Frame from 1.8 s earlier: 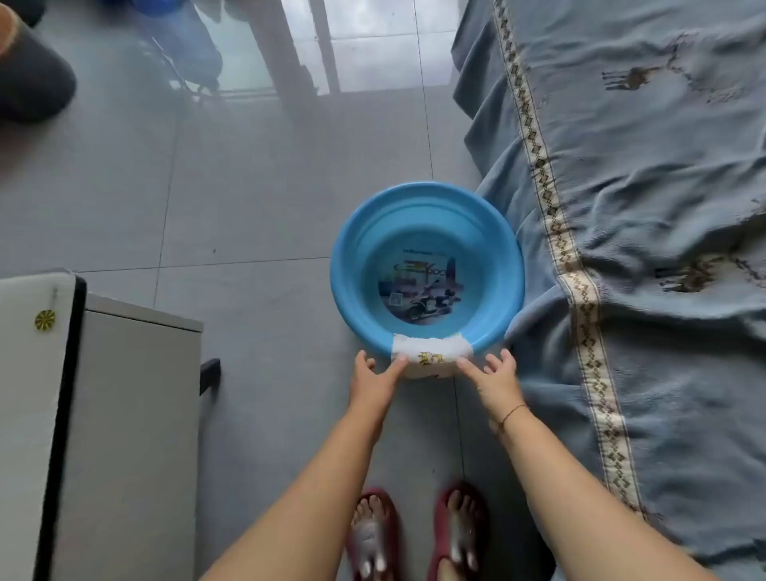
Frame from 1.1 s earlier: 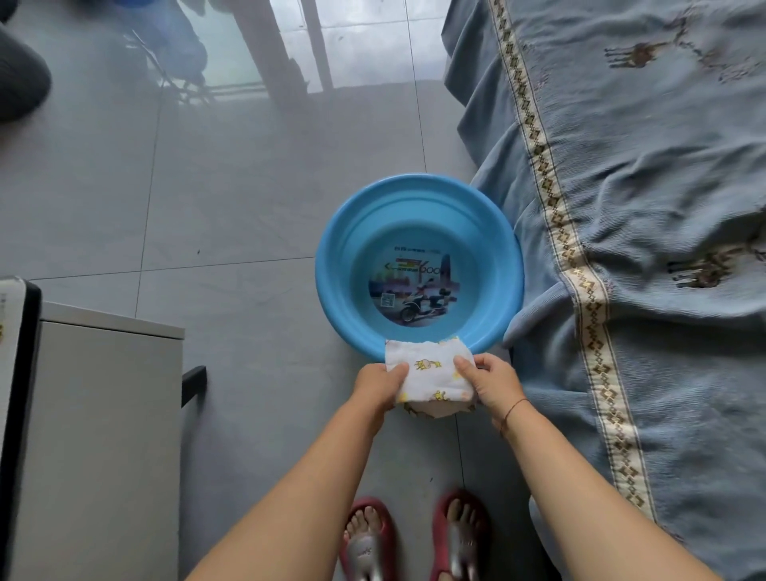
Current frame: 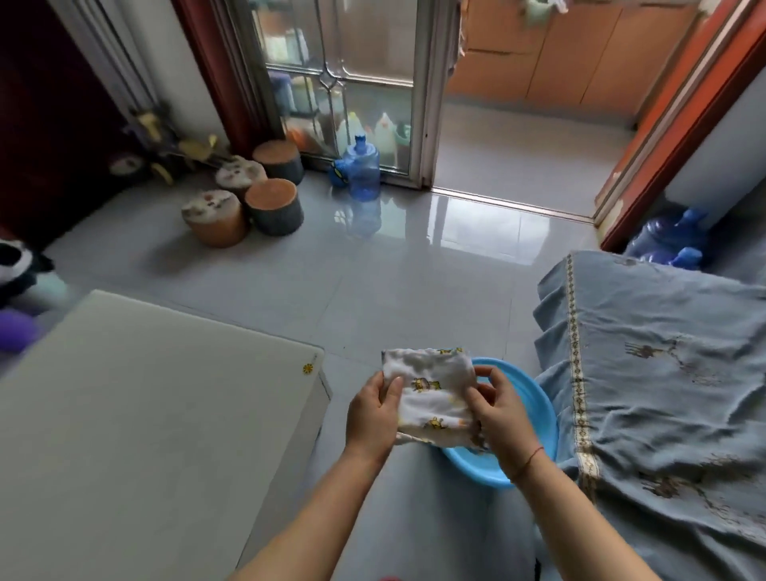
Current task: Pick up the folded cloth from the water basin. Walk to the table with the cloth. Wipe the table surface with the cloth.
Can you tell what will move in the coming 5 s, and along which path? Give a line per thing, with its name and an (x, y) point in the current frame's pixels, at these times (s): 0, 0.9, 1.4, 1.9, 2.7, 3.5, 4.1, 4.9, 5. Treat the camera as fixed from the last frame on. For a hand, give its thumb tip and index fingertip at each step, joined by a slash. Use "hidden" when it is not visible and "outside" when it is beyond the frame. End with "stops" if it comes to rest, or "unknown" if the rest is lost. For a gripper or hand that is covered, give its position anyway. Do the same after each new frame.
white patterned cloth: (431, 397) outside hidden hidden outside outside outside outside outside
left hand: (399, 377)/(404, 385) outside unknown
right hand: (464, 390)/(461, 378) outside unknown

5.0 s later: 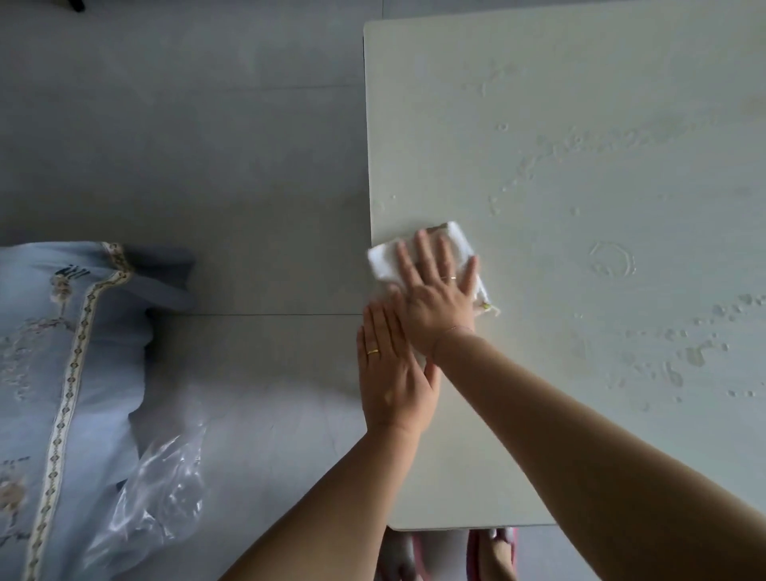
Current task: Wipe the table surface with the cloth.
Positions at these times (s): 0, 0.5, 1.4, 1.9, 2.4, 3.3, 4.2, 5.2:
white patterned cloth: (429, 273) (393, 240) (464, 134) (469, 100) (476, 84) (398, 54) (481, 47) (485, 90)
left hand: (430, 346)/(385, 308) (428, 346)/(385, 318) (430, 212)/(396, 178) (432, 209)/(396, 178) (432, 210)/(399, 179) (441, 170)/(409, 142) (440, 170)/(407, 143) (459, 189)/(426, 163)
right hand: (394, 279)/(403, 238) (363, 255)/(364, 216) (440, 138)/(447, 104) (444, 100)/(452, 72) (451, 82)/(456, 57) (377, 66)/(368, 41) (457, 53)/(459, 26) (461, 102)/(459, 68)

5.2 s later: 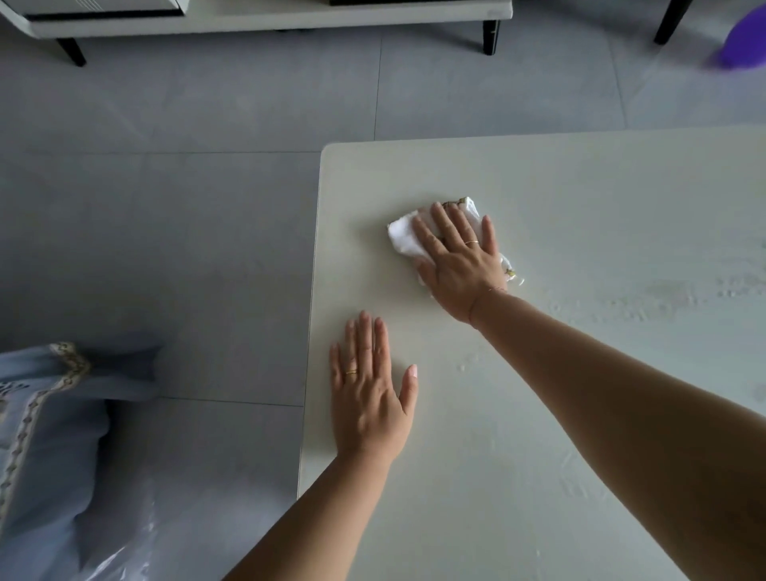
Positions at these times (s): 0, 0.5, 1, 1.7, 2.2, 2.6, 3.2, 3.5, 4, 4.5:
white patterned cloth: (448, 242) (438, 290) (463, 340) (541, 397) (540, 447) (478, 520) outside outside outside outside
left hand: (409, 366)/(376, 324) (408, 366)/(374, 324) (409, 373)/(371, 330) (423, 465)/(392, 408) (423, 470)/(390, 411) (412, 555)/(385, 490) (404, 550)/(385, 487) outside/(393, 540) outside/(392, 566) outside/(415, 579)
right hand: (420, 254)/(420, 214) (412, 311)/(409, 268) (434, 361)/(434, 312) (511, 409)/(524, 359) (511, 467)/(518, 411) (450, 561)/(453, 497) outside/(456, 566) outside/(524, 565) outside outside

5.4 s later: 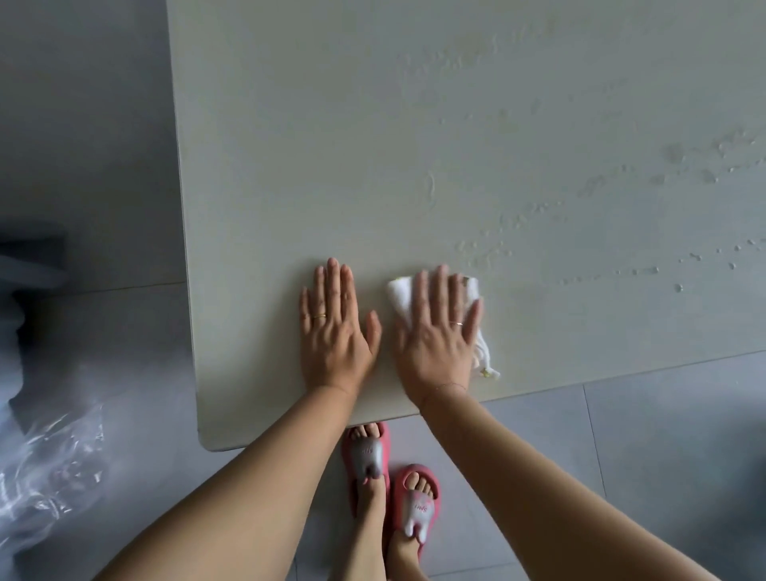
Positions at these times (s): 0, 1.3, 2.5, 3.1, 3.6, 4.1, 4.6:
white patterned cloth: (439, 317) (509, 204) (401, 160) (424, 121) (443, 89) (427, 72) (413, 48)
left hand: (366, 312)/(338, 272) (386, 226)/(366, 188) (389, 227)/(365, 195) (391, 223)/(366, 192) (368, 137)/(349, 92) (376, 122)/(349, 94) (376, 125)/(348, 97)
right hand: (404, 316)/(430, 270) (483, 196)/(504, 156) (367, 171)/(366, 125) (399, 134)/(390, 90) (416, 91)/(412, 52) (401, 72)/(397, 35) (389, 54)/(378, 16)

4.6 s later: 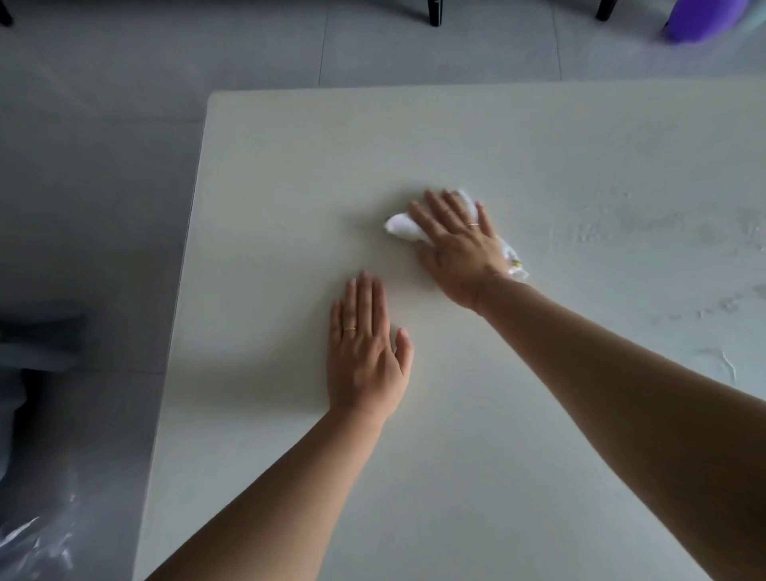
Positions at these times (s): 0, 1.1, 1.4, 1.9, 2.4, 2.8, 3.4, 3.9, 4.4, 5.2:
white patterned cloth: (452, 236) (477, 142) (410, 139) (410, 120) (478, 128) (568, 154) (550, 214) (563, 275) (560, 321) (636, 387)
left hand: (396, 328)/(370, 284) (409, 252)/(376, 211) (406, 254)/(375, 213) (405, 254)/(375, 215) (406, 253)/(374, 216) (407, 252)/(375, 213) (406, 255)/(375, 215) (493, 360)/(456, 311) (494, 362)/(452, 317) (488, 367)/(454, 312)
right hand: (424, 240)/(417, 197) (448, 131)/(455, 101) (379, 140)/(375, 107) (382, 129)/(373, 95) (443, 129)/(447, 92) (537, 149)/(552, 113) (514, 218)/(530, 173) (527, 278)/(547, 232) (523, 331)/(540, 282) (598, 387)/(613, 338)

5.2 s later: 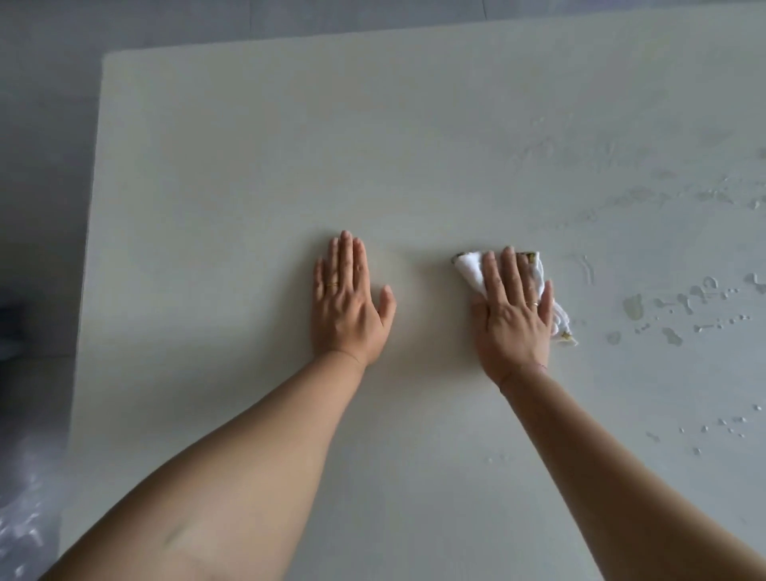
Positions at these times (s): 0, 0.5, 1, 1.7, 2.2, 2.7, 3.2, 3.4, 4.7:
white patterned cloth: (511, 292) (511, 344) (537, 389) (481, 493) (501, 528) (592, 539) (587, 538) (586, 533) (571, 451)
left hand: (382, 288)/(352, 244) (404, 385)/(376, 339) (400, 391)/(375, 343) (407, 490)/(385, 432) (412, 488)/(384, 433) (508, 479)/(468, 423) (506, 479)/(466, 424) stops
right hand: (482, 298)/(492, 252) (481, 352)/(494, 304) (504, 398)/(517, 344) (442, 524)/(440, 468) (467, 563)/(464, 504) (549, 555)/(558, 490) (538, 535)/(543, 486) (536, 530)/(542, 483) (528, 464)/(518, 411)

